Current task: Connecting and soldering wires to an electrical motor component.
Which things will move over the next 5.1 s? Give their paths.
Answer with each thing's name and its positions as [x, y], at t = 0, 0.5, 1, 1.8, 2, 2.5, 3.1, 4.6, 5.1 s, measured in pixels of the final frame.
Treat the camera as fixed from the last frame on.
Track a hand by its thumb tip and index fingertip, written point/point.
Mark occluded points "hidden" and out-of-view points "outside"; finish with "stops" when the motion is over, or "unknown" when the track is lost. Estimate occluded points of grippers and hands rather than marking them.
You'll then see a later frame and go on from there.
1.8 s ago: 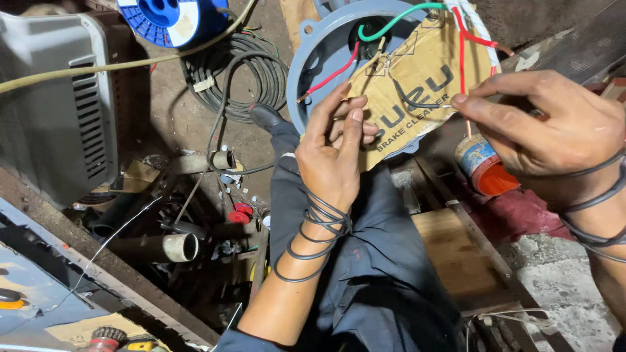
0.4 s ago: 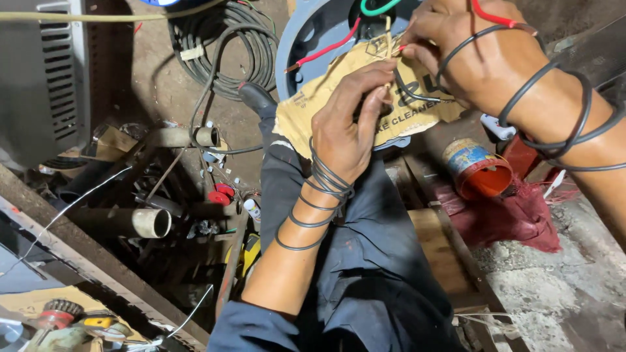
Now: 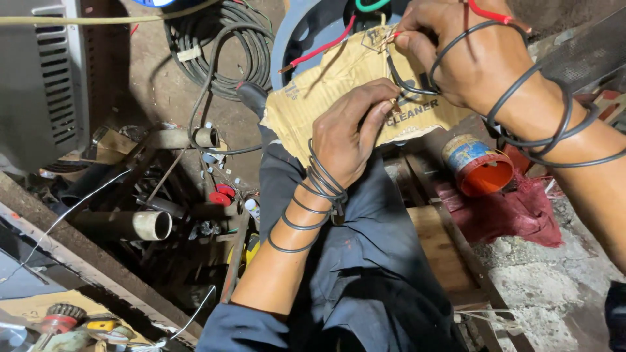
yellow wire: [387, 68] [415, 81] [437, 60] [436, 77] [435, 72] [425, 59] [426, 54] [414, 50] [398, 30]
thin red wire: [397, 34] [451, 31] [509, 70] [509, 70] [509, 70] [488, 50] [471, 33] [462, 51] [459, 45]
left hand: [388, 105]/[394, 98] [412, 88]/[413, 76] [427, 69]/[427, 59] [426, 82]/[431, 72] [422, 82]/[426, 70] [420, 71]/[426, 54] [423, 64]/[427, 44] [404, 60]/[402, 49] [394, 41]/[383, 41]
right hand: [404, 34]/[408, 35] [468, 27]/[458, 21] [465, 64]/[465, 34] [459, 73]/[465, 69] [470, 77]/[471, 53] [498, 56]/[480, 31] [490, 39]/[479, 23] [479, 54]/[477, 40] [479, 51]/[475, 40]

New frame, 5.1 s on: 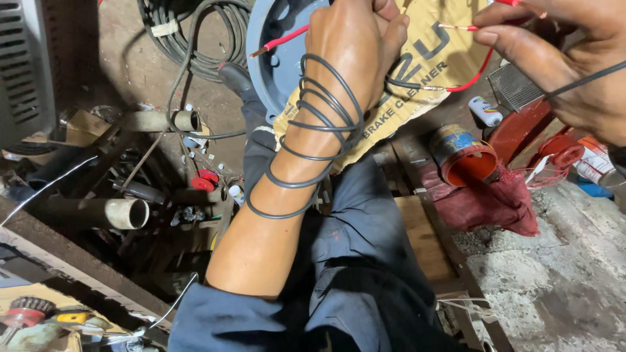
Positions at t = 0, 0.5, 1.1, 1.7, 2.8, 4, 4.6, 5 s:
yellow wire: [403, 10] [417, 36] [392, 56] [379, 58] hidden [388, 56] [382, 47] [378, 44]
thin red wire: [472, 28] [464, 41] [444, 47] [439, 48] hidden hidden [480, 34] [486, 30]
left hand: [398, 23]/[386, 22] [404, 47]/[414, 27] [401, 69]/[409, 52] [399, 63]/[401, 55] [407, 51]/[403, 42] [406, 63]/[400, 53] [408, 48]/[399, 43] [406, 38]/[401, 45]
right hand: [487, 37]/[484, 25] [478, 47]/[475, 40] [462, 48]/[460, 38] [460, 51]/[458, 39] [447, 49]/[442, 50] [454, 57]/[449, 56] [446, 69]/[450, 6] [457, 37]/[445, 28]

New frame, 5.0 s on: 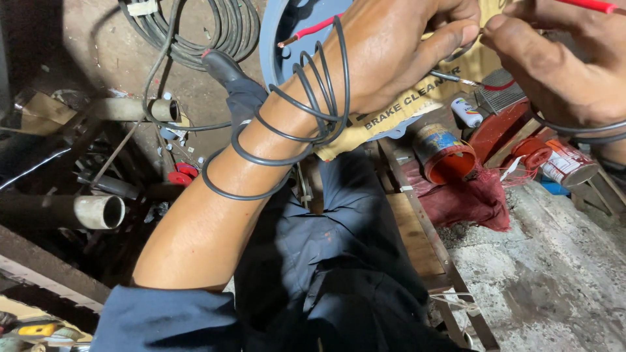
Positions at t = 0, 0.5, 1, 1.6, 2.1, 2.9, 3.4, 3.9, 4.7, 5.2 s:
yellow wire: [428, 36] [424, 40] [425, 43] [424, 36] hidden hidden hidden hidden [489, 45] [470, 38]
thin red wire: [508, 33] [501, 31] hidden hidden hidden hidden [523, 36] [517, 40] [508, 47] [524, 40]
left hand: [462, 33]/[454, 39] [461, 38]/[457, 38] [457, 53]/[455, 41] [457, 35]/[444, 41] [468, 52]/[489, 21] [472, 55]/[492, 28] [464, 47]/[492, 17] [464, 45]/[493, 14] [468, 57]/[483, 32] [470, 60]/[493, 10]
right hand: [492, 36]/[487, 26] [526, 50]/[515, 25] [493, 34]/[496, 30] [496, 21]/[488, 38] [493, 30]/[494, 33] [500, 35]/[503, 34] [489, 51]/outside [492, 40]/[489, 22] [494, 50]/[502, 32] [555, 61]/[592, 13]

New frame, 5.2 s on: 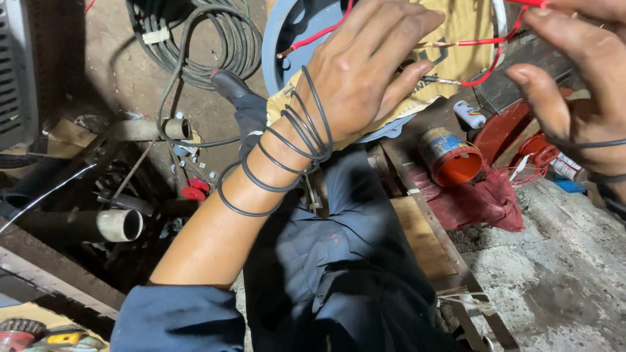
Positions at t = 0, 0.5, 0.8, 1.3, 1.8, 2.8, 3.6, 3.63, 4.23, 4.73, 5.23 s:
yellow wire: [423, 45] [434, 45] [432, 51] [436, 50] hidden hidden [423, 16] stops
thin red wire: [481, 42] [453, 45] hidden hidden hidden [500, 12] [501, 3] stops
left hand: [426, 64]/[435, 19] [429, 51]/[429, 28] [430, 56]/[425, 33] [433, 54]/[432, 30] [457, 55]/[478, 27] [449, 43]/[476, 8] [260, 207]/[247, 186] [244, 216]/[230, 195] [38, 194]/[39, 173] [31, 171]/[34, 159] unknown
right hand: [513, 59]/[537, 13] [459, 40]/[455, 25] [450, 37]/[447, 31] [453, 46]/[456, 34] [484, 52]/[481, 32] [521, 14]/outside [478, 161]/[492, 138] [458, 168]/[469, 146] [107, 225]/[119, 197] unknown

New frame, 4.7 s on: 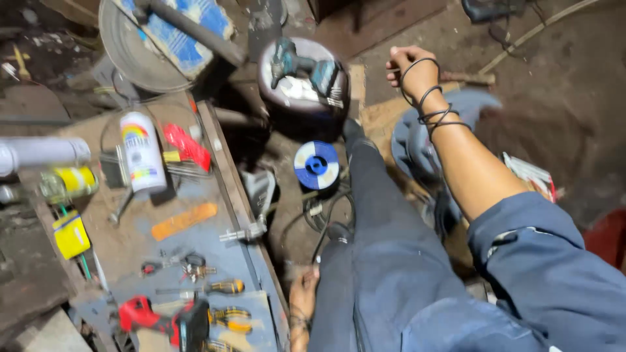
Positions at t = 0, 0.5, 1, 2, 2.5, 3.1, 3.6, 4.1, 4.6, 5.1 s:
large soldering iron: hidden outside outside [439, 121] [549, 142] outside [542, 148] [527, 146] [525, 148] [519, 161]
thin silver solder wire: hidden hidden hidden hidden hidden hidden [404, 127] [436, 117] [442, 121] [448, 120]
right hand: [395, 52]/[391, 55] outside outside [438, 100]/[425, 100] unknown

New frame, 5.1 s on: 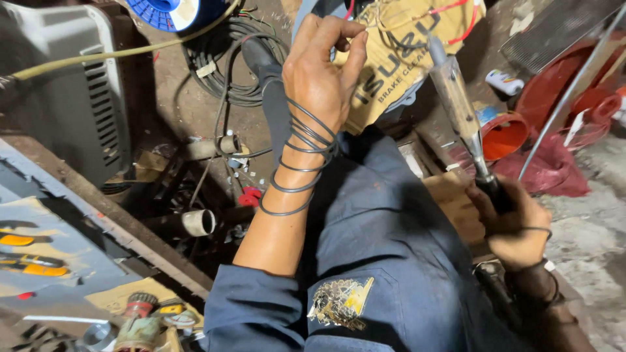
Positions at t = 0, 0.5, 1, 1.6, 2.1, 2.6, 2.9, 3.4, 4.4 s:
large soldering iron: [464, 122] [465, 134] [459, 128] [452, 120] [450, 118] [450, 117] stops
thin silver solder wire: [381, 28] [343, 28] [382, 23] [389, 23] [392, 24] [389, 23] [389, 23] hidden hidden
left hand: [363, 37]/[357, 35] [336, 38]/[328, 31] [364, 29]/[358, 16] [367, 27]/[359, 18] [367, 26]/[360, 16] [365, 25]/[359, 16] [367, 24]/[357, 20] [368, 22]/[359, 21] [369, 23]/[358, 26]
right hand: [473, 190]/[488, 188] [466, 200]/[484, 188] [461, 199]/[465, 191] [461, 193]/[449, 191] [458, 192]/[445, 192] [457, 189]/[444, 191] [456, 187]/[442, 191] stops

